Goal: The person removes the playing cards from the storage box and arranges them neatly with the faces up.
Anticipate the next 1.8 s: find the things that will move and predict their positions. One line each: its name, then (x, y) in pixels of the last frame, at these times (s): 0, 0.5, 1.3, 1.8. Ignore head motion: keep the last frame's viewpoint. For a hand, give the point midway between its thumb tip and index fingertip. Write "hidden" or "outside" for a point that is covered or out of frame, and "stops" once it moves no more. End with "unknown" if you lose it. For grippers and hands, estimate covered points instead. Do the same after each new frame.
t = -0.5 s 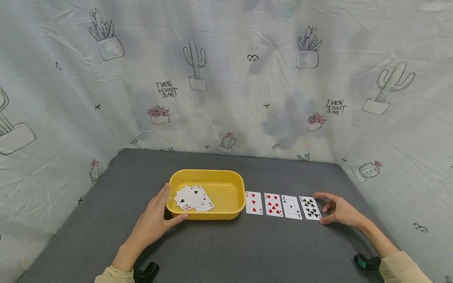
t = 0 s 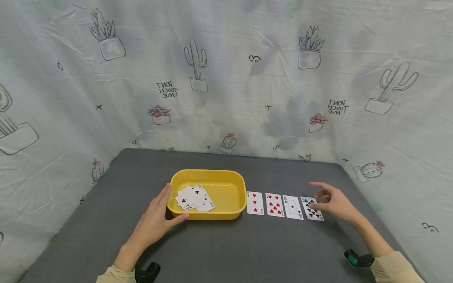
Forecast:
right hand: (307, 197) (242, 188) (196, 193) (192, 198)

